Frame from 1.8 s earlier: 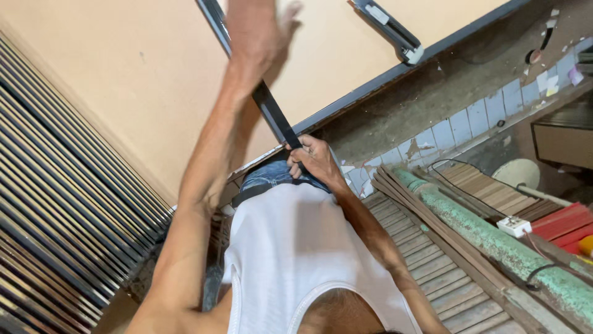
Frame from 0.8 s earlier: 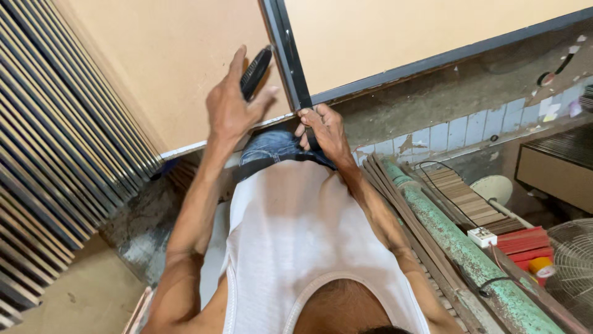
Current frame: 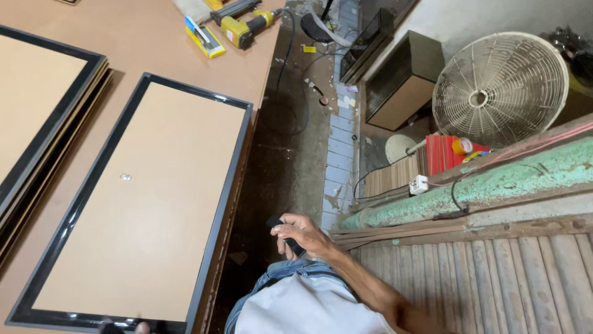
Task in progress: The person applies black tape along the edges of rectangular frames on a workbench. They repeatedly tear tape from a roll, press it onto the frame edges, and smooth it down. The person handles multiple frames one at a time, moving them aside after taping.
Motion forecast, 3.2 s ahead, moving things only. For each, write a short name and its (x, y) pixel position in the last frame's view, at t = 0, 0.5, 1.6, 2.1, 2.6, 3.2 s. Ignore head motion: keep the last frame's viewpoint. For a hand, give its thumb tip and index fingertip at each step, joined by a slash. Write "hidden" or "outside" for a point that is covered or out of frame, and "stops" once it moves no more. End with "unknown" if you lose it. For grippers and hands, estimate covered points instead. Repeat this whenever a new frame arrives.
black tape roll: (288, 238) (328, 205) (276, 134) (291, 84) (275, 87) (213, 95)
black and grey utility knife: (113, 328) (160, 262) hidden hidden (178, 139) (162, 133)
black-edged rectangular frame: (144, 204) (154, 176) (178, 160) stops
left hand: (164, 280)/(109, 286) (148, 232)/(101, 237) unknown
right hand: (279, 230)/(276, 234) (318, 196)/(317, 200) (266, 126)/(265, 133) (283, 80)/(281, 84) (265, 83)/(264, 87) (222, 98)/(214, 102)

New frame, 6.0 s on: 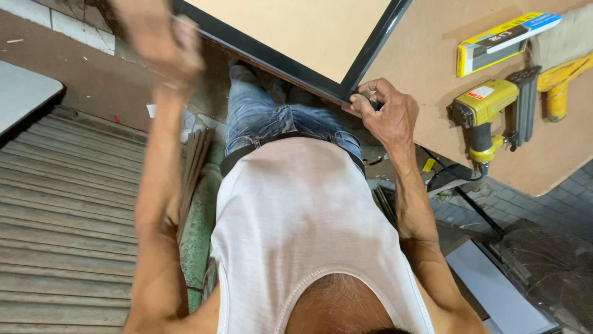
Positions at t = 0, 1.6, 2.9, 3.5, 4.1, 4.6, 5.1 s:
black tape roll: (372, 99) (347, 95) (353, 90) (381, 63) outside outside outside
black and grey utility knife: hidden hidden (249, 78) outside hidden outside outside
black-edged rectangular frame: (292, 32) (292, 32) (292, 32) outside hidden outside outside
left hand: (231, 39)/outside outside (247, 79)/(258, 52) outside unknown
right hand: (358, 95)/(364, 91) (337, 89)/(333, 95) (325, 93)/(350, 73) (357, 48)/(385, 50) outside outside outside

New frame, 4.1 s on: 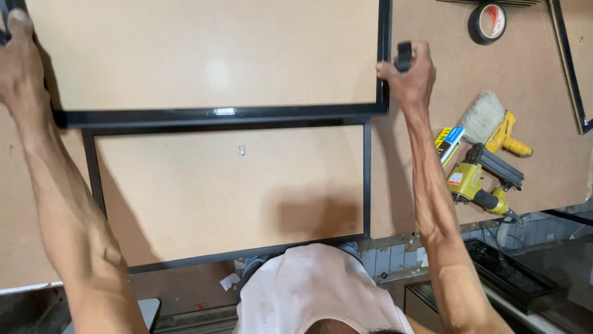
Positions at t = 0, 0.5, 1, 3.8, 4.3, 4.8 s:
black tape roll: (404, 57) (399, 93) (314, 178) (404, 127) (395, 122) (390, 124)
black and grey utility knife: (4, 28) (152, 109) (268, 207) stops
black-edged rectangular frame: (218, 46) (344, 74) stops
left hand: (20, 12)/(24, 8) (172, 103)/(146, 90) (303, 176)/(299, 172) unknown
right hand: (379, 64)/(401, 55) (387, 90)/(393, 85) (304, 188)/(298, 175) (383, 123)/(386, 119) (378, 123)/(382, 117) (375, 126)/(379, 123)

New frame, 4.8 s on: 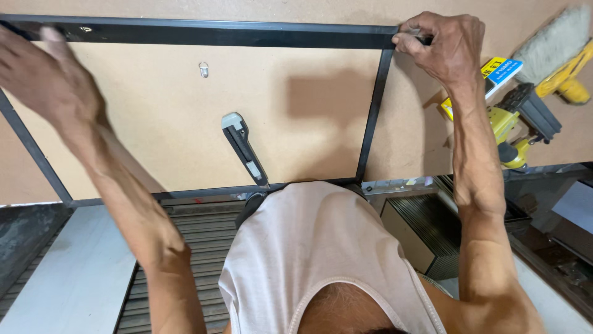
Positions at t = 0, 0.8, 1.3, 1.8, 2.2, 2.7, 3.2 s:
black tape roll: (422, 37) (410, 34) (408, 20) (408, 30) (399, 29) (382, 32) (423, 62)
black and grey utility knife: (245, 148) (245, 148) (245, 148) (245, 148) (293, 133) (367, 60) hidden
right hand: (401, 38)/(408, 33) (408, 27)/(400, 27) (380, 30)/(398, 21) (395, 24)/(394, 22) (385, 19)/(386, 22) (374, 23)/(374, 32) (428, 53)/(420, 52)

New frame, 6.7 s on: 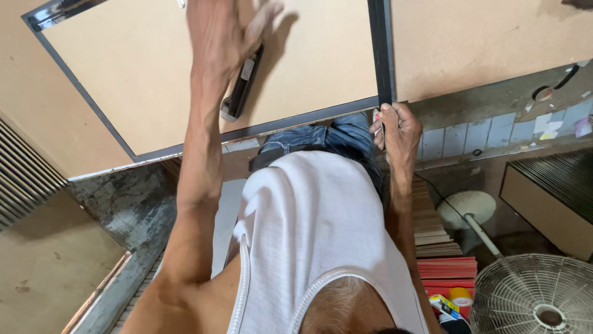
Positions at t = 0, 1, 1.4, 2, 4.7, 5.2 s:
black tape roll: (383, 125) (378, 117) (458, 146) (213, 137) (184, 180) (187, 174)
black and grey utility knife: (241, 85) (348, 92) (368, 82) (168, 105) stops
left hand: (280, 38)/outside (331, 111)/(365, 84) (352, 98)/(379, 76) (192, 135)/(180, 107) (174, 161)/(145, 114) (138, 83)/(121, 48)
right hand: (385, 104)/(378, 110) (377, 99)/(370, 104) (473, 139)/(466, 139) (217, 138)/(217, 128) (180, 165)/(186, 157) (184, 161)/(183, 156)

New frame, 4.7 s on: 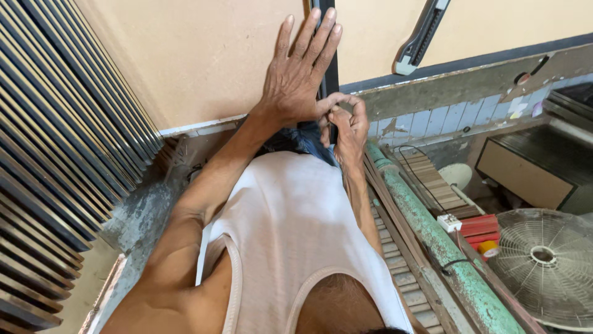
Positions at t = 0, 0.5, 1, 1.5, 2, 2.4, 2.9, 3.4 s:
black tape roll: (333, 128) (328, 122) (325, 118) (328, 121) (356, 139) outside outside outside
black and grey utility knife: (422, 35) (422, 35) (350, 69) (282, 102) (322, 58) (321, 72) (308, 76) (322, 89)
black-edged rectangular frame: (454, 28) (454, 28) (454, 28) (454, 28) (474, 22) outside outside outside
left hand: (343, 100)/(334, 31) outside unknown
right hand: (335, 108)/(337, 99) (330, 105)/(323, 101) (326, 104)/(320, 106) (329, 94)/(327, 106) (365, 126)/(362, 134) (580, 64)/outside (573, 26)/outside (583, 37)/outside

